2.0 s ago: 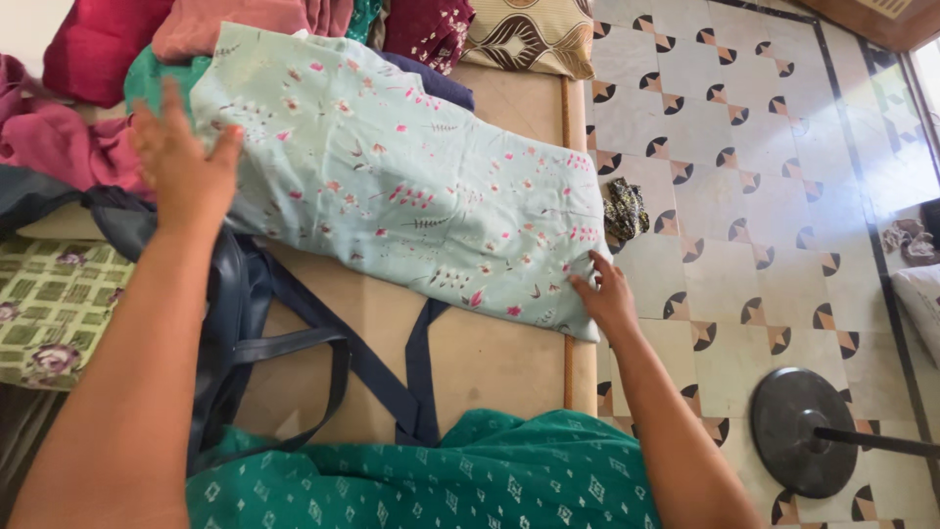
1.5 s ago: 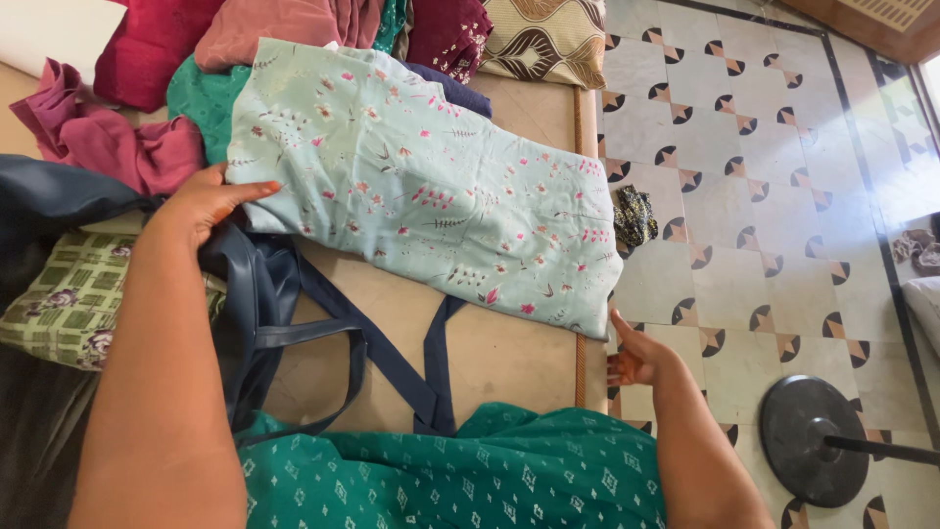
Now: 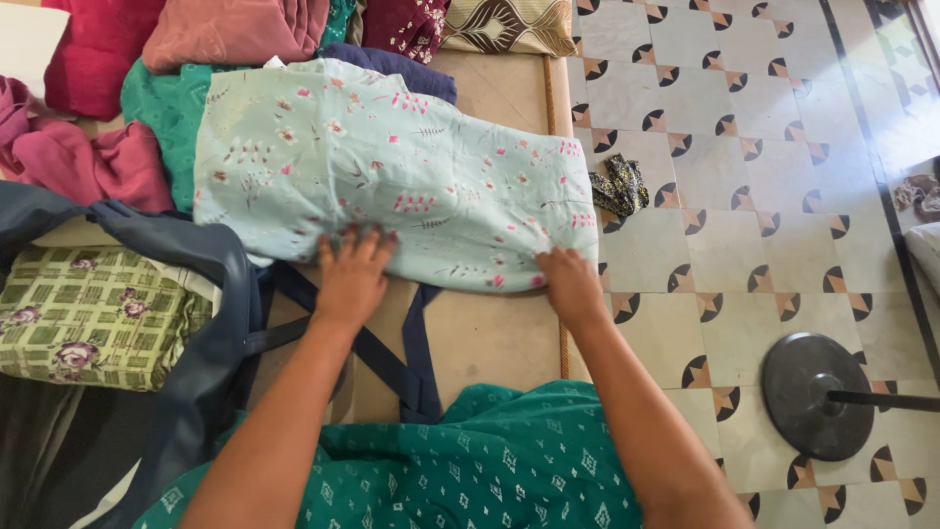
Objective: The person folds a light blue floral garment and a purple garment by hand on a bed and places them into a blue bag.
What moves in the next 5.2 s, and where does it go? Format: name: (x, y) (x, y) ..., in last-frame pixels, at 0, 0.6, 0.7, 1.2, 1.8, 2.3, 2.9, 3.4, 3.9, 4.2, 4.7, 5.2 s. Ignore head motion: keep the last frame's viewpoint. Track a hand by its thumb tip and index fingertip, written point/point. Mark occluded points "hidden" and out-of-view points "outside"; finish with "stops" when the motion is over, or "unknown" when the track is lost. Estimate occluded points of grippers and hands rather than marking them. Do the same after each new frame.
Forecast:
light blue floral garment: (399, 179) (462, 274) (458, 279) (445, 295) (443, 280) (449, 291) (455, 280) (445, 285) (452, 279) (453, 277) (450, 249) (439, 275)
left hand: (382, 281)/(391, 237) (378, 348)/(380, 346) (368, 362)/(370, 357) (348, 258)/(338, 220) (338, 169)/(335, 159) (401, 269)/(371, 230) (363, 269)/(350, 270) (391, 323)/(354, 267) (429, 329)/(431, 314) (421, 308)/(422, 288) (364, 276)/(338, 231) (435, 306)/(443, 252)
right hand: (555, 276)/(541, 261) (634, 353)/(620, 333) (633, 363)/(616, 337) (523, 246)/(539, 212) (535, 230)/(542, 215) (497, 261)/(523, 225) (432, 346)/(450, 273) (434, 369)/(423, 301) (458, 379)/(458, 295) (480, 308)/(472, 255) (572, 281)/(559, 244) (511, 315)/(506, 245)

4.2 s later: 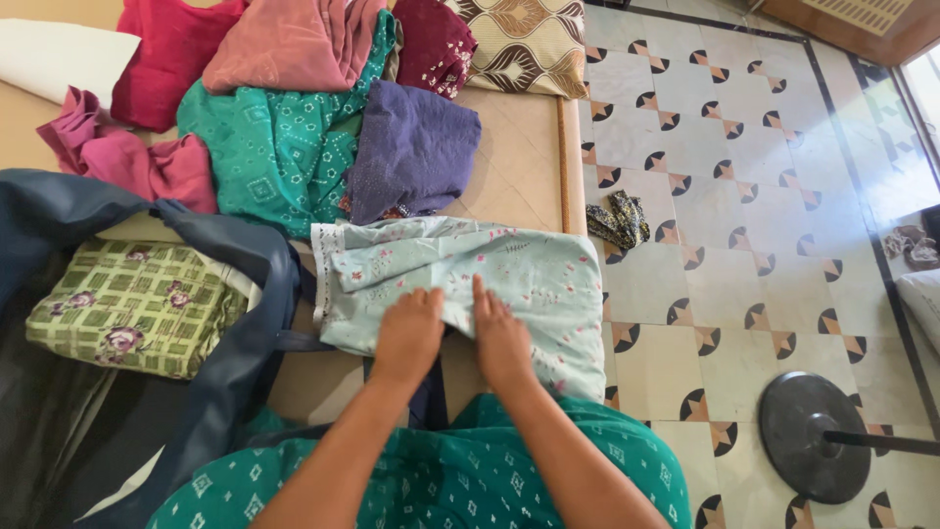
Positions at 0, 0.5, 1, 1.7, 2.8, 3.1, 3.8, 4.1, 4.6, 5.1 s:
light blue floral garment: (463, 291) (462, 262) (453, 282) (470, 309) (474, 282) (511, 109) (490, 271) (496, 270) (489, 286) (487, 286)
left hand: (433, 318)/(434, 299) (382, 284)/(360, 242) (447, 313)/(456, 262) (538, 447)/(571, 377) (407, 216)/(418, 215) outside (437, 330)/(428, 321) (423, 338)/(425, 323) (419, 356)/(410, 353) (422, 368)/(417, 354)
right hand: (487, 322)/(481, 271) (575, 297)/(562, 262) (518, 319)/(515, 254) (568, 293)/(565, 271) (657, 247)/(603, 230) (706, 73)/(712, 35) (555, 326)/(555, 323) (585, 330)/(570, 318) (578, 358)/(582, 360) (557, 374)/(568, 364)

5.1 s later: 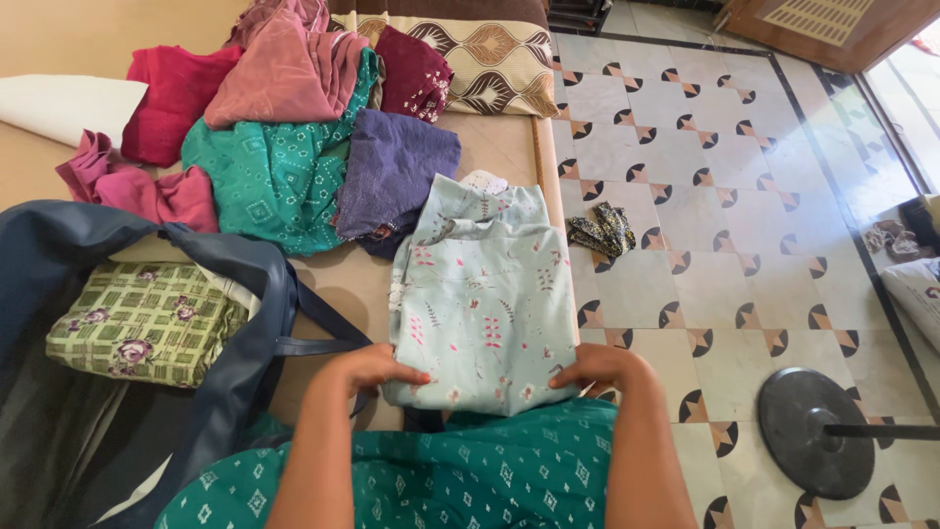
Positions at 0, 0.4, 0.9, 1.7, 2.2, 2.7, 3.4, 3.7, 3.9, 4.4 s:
light blue floral garment: (482, 301) (484, 316) (473, 296) (475, 302) (473, 305) (465, 325) (456, 322) (451, 332) (447, 323) (460, 269)
left hand: (422, 381)/(417, 370) (408, 372)/(409, 357) (411, 316)/(362, 287) (417, 321)/(382, 316) (429, 319)/(390, 266) (460, 348)/(448, 330) (409, 306)/(370, 294) (403, 363)/(367, 362) (384, 297)/(383, 300) (439, 286)/(425, 269)
right hand: (552, 383)/(564, 375) (581, 349)/(582, 333) (575, 307)/(589, 294) (543, 315)/(543, 315) (517, 335)/(514, 316) (474, 457)/(450, 434) (509, 305)/(558, 292) (494, 312)/(540, 295) (518, 297)/(519, 291) (451, 328)/(444, 279)

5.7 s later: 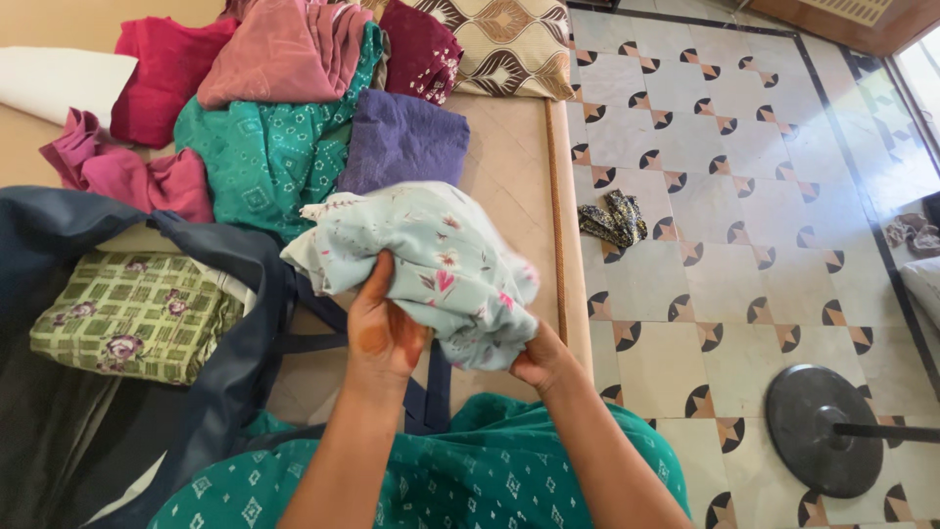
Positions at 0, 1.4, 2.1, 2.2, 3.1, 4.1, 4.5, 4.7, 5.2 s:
light blue floral garment: (426, 267) (468, 284) (467, 293) (469, 294) (479, 297) (474, 301) (479, 304) (471, 299) (478, 304)
left hand: (376, 254)/(405, 234) (394, 332)/(373, 329) (398, 291)/(341, 269) (406, 273)/(334, 261) (370, 231)/(372, 235) (472, 302)/(471, 266) (475, 312)/(469, 273) (440, 292)/(427, 255) (432, 304)/(416, 267)
right hand: (520, 293)/(487, 297) (567, 346)/(582, 301) (538, 303)/(568, 263) (536, 292)/(571, 262) (549, 289)/(556, 282) (477, 300)/(482, 263) (469, 295)/(480, 257) (499, 277)/(517, 246) (484, 294)/(512, 263)

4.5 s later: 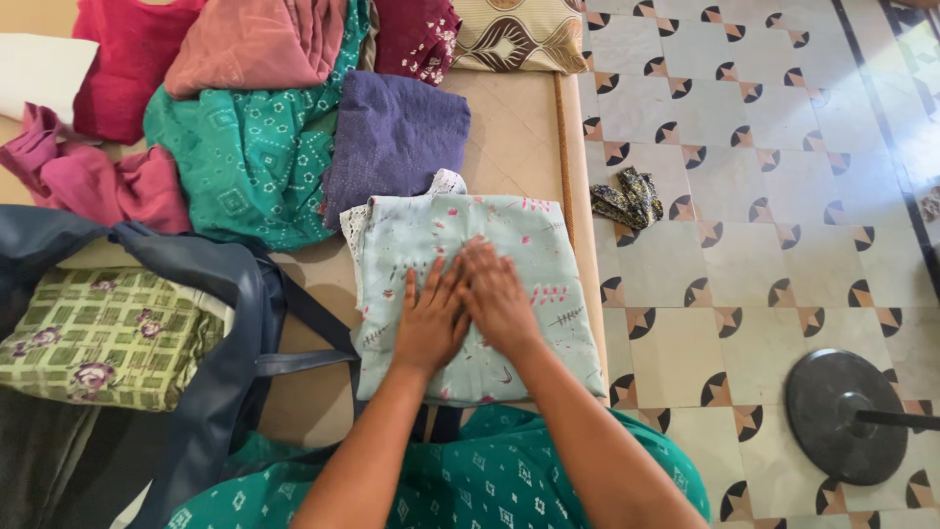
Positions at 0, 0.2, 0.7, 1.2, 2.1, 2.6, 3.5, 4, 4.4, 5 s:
light blue floral garment: (476, 297) (468, 291) (474, 297) (473, 295) (480, 291) (466, 274) (480, 287) (470, 283) (464, 286) (443, 292)
left hand: (472, 306)/(464, 264) (434, 285)/(418, 245) (426, 298)/(407, 259) (425, 296)/(406, 257) (430, 298)/(411, 256) (468, 394)/(450, 323) (408, 310)/(414, 276) (406, 314)/(387, 284) (372, 279)/(319, 255) (499, 355)/(489, 334)
right hand: (464, 287)/(476, 246) (497, 267)/(517, 232) (482, 285)/(511, 251) (481, 284)/(509, 249) (488, 298)/(519, 258) (549, 320)/(579, 312) (625, 284)/(590, 272) (577, 253)/(583, 259) (584, 256)/(590, 256) (509, 345)/(498, 314)

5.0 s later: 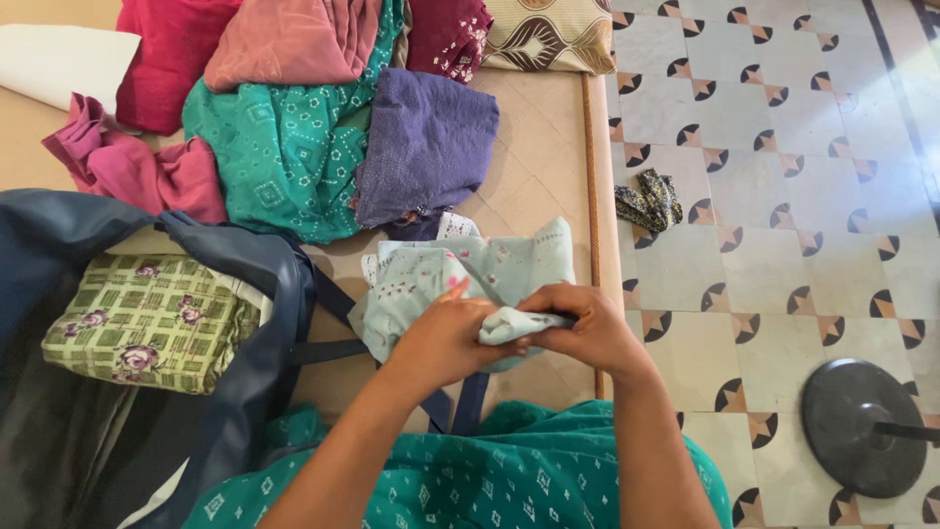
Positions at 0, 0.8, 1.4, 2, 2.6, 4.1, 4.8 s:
light blue floral garment: (470, 291) (511, 265) (493, 293) (475, 306) (476, 322) (512, 275) (482, 329)
left hand: (524, 355)/(514, 334) (352, 230)/(350, 191) (434, 152)/(414, 131) (390, 304)/(387, 292) (404, 288)/(361, 276) (407, 254)/(370, 225) (470, 308)/(431, 252)
right hand: (533, 346)/(523, 315) (706, 270)/(697, 216) (596, 199)/(603, 179) (548, 340)/(535, 313) (547, 302)/(598, 268) (562, 262)/(576, 226) (463, 435)/(436, 388)

